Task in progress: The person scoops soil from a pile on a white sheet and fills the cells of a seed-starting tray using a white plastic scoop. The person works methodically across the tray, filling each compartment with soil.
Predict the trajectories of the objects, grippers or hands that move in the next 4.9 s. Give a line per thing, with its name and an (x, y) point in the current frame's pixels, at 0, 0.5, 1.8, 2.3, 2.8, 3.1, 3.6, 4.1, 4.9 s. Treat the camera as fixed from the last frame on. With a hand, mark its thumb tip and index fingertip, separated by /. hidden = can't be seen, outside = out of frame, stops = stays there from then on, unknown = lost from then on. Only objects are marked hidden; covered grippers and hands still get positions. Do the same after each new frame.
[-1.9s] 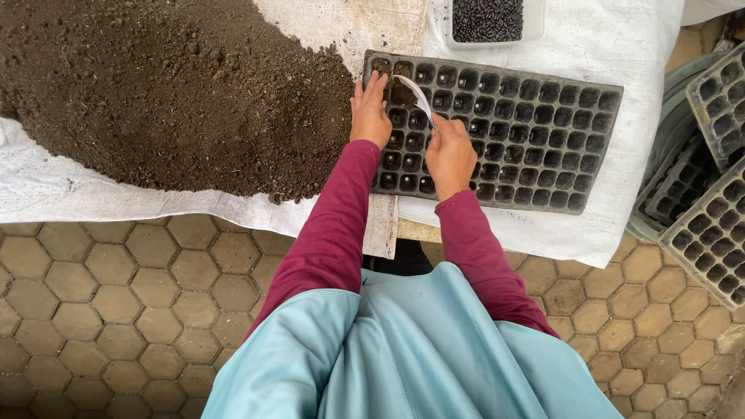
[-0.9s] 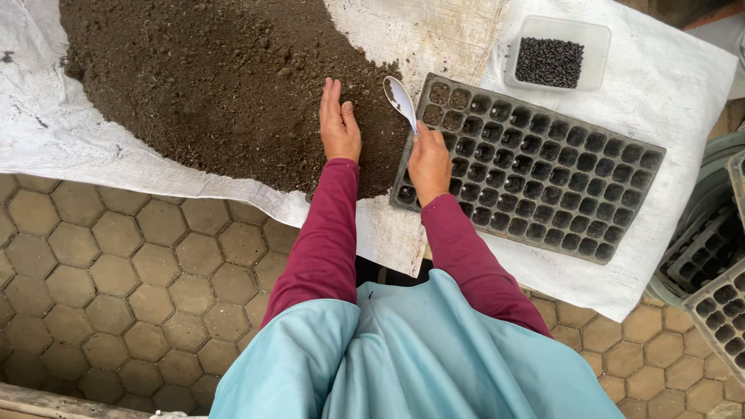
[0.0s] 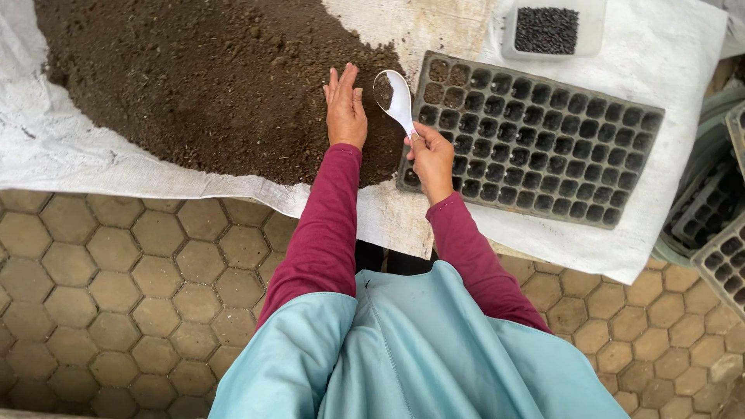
white plastic scoop: (400, 107) (474, 113) (473, 108) (434, 119) (413, 116) (369, 121) (376, 132) (415, 132) (451, 119)
left hand: (358, 87)/(357, 67) (431, 108)/(440, 77) (428, 115)/(437, 81) (401, 120)/(400, 92) (377, 129)/(372, 102) (337, 121)/(329, 93) (335, 117)/(334, 87) (378, 115)/(382, 84) (415, 120)/(423, 90)
right hand: (413, 136)/(409, 124) (482, 142)/(481, 130) (480, 139)/(480, 125) (448, 159)/(446, 137) (426, 154)/(427, 135) (385, 159)/(383, 140) (384, 158)/(385, 148) (425, 162)/(424, 148) (455, 161)/(460, 143)

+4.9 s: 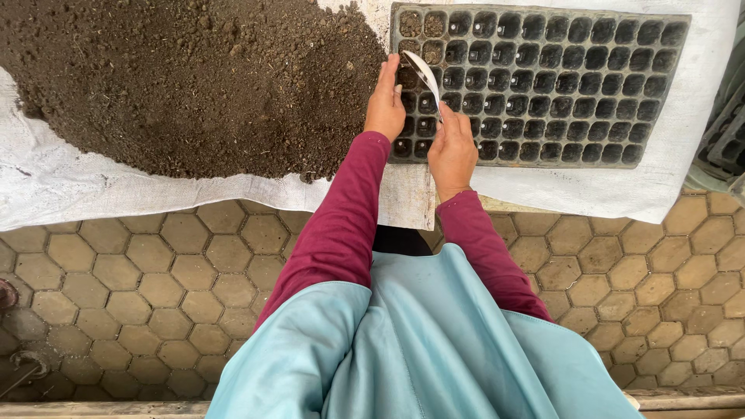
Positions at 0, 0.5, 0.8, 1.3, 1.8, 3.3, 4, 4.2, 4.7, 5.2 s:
white plastic scoop: (428, 79) (344, 84) (351, 102) (429, 88) (437, 92) (384, 101) (461, 96) (460, 96) (437, 87) (356, 119)
left hand: (396, 86)/(397, 51) (310, 96)/(293, 67) (308, 99)/(291, 67) (371, 88)/(367, 51) (400, 94)/(401, 59) (338, 98)/(329, 63) (420, 96)/(426, 59) (424, 98)/(429, 62) (385, 105)/(381, 68) (312, 116)/(295, 83)
right hand: (442, 125)/(443, 104) (364, 123)/(361, 103) (368, 129)/(365, 113) (441, 122)/(439, 106) (453, 126)/(452, 108) (400, 132)/(397, 117) (475, 127)/(475, 112) (473, 129)/(471, 110) (449, 131)/(452, 111) (375, 147)/(371, 136)

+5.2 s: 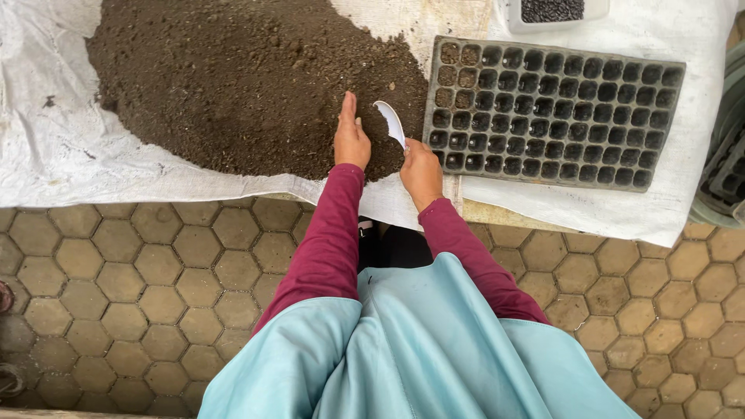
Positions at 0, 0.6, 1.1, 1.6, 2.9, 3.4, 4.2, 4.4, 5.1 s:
white plastic scoop: (395, 126) (436, 137) (479, 146) (465, 135) (469, 132) (472, 134) (406, 122) (394, 131) (491, 122)
left hand: (355, 121)/(346, 90) (392, 127)/(388, 96) (440, 144)/(442, 114) (421, 140)/(419, 110) (426, 133)/(433, 108) (444, 155)/(448, 114) (374, 135)/(356, 107) (372, 137)/(357, 110) (450, 132)/(460, 101)
right hand: (409, 152)/(406, 142) (453, 167)/(451, 157) (489, 175)/(490, 162) (472, 174)/(473, 156) (480, 161)/(483, 149) (485, 172)/(485, 153) (420, 156)/(420, 142) (408, 157)/(406, 144) (501, 153)/(501, 140)

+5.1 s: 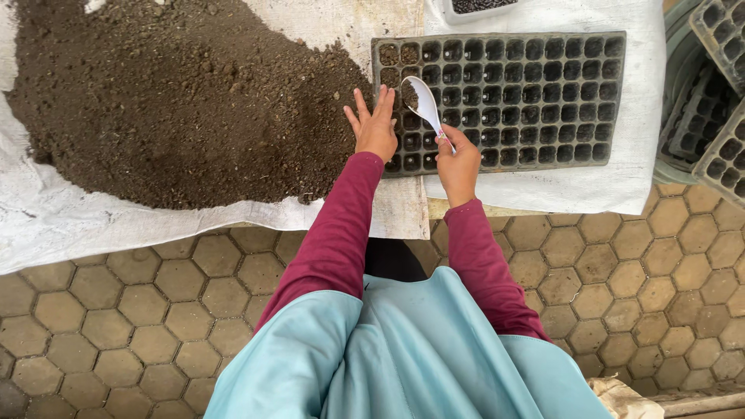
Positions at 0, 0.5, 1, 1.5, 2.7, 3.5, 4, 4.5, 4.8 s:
white plastic scoop: (426, 108) (429, 105) (427, 102) (329, 97) (441, 130) (367, 116) (339, 126) (398, 130) (436, 126)
left hand: (389, 124)/(393, 89) (414, 121)/(397, 85) (400, 120)/(392, 91) (289, 143)/(268, 115) (395, 147)/(402, 114) (333, 145)/(321, 113) (303, 145)/(286, 113) (353, 140)/(348, 106) (387, 148)/(393, 109)
right hand: (442, 139)/(440, 125) (448, 142)/(444, 126) (444, 142)/(444, 125) (352, 129)/(347, 113) (454, 157)/(453, 145) (389, 153)/(384, 135) (355, 152)/(353, 139) (412, 164)/(412, 148) (446, 159)/(446, 145)

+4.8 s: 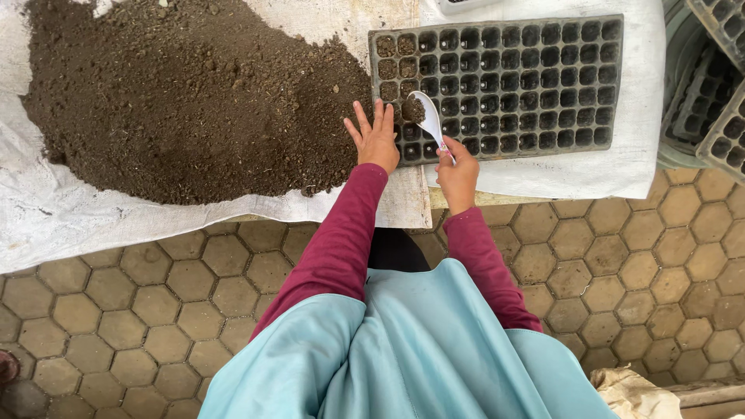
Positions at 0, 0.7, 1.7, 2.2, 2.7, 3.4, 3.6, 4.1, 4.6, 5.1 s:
white plastic scoop: (431, 121) (440, 111) (324, 104) (332, 126) (405, 122) (429, 112) (422, 117) (398, 108) (331, 123) (315, 135)
left hand: (384, 145)/(388, 107) (426, 141)/(398, 103) (298, 151)/(283, 111) (289, 139)/(294, 99) (357, 126)/(362, 91) (390, 123)/(397, 87) (404, 127)/(396, 93) (375, 134)/(361, 102) (286, 140)/(272, 110) (278, 152)/(281, 113)
right hand: (441, 153)/(442, 140) (455, 153)/(454, 133) (351, 135)/(344, 118) (346, 154)/(345, 139) (409, 156)/(414, 142) (438, 152)/(439, 134) (433, 155)/(433, 137) (413, 152)/(413, 133) (351, 160)/(346, 143) (330, 165)/(329, 151)

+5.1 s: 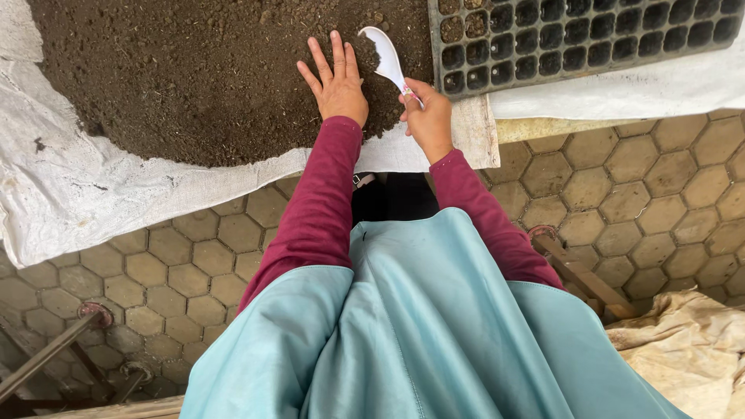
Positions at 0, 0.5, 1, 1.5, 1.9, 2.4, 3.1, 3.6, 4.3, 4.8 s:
white plastic scoop: (389, 63) (447, 63) (480, 69) (470, 52) (405, 60) (416, 77) (479, 66) (459, 61) (391, 77) (437, 79)
left hand: (343, 89)/(345, 41) (401, 69)/(404, 24) (433, 82)/(440, 40) (415, 79)/(419, 35) (366, 85)/(355, 45) (373, 86)/(365, 46) (430, 94)/(437, 50) (401, 99)/(418, 51) (356, 90)/(346, 53) (399, 82)/(397, 43)
right hand: (407, 98)/(404, 81) (462, 104)/(462, 86) (496, 109)/(495, 88) (485, 105)/(486, 85) (424, 106)/(421, 83) (433, 110)/(431, 94) (490, 122)/(491, 95) (471, 115)/(474, 92) (404, 113)/(403, 96) (451, 117)/(450, 101)

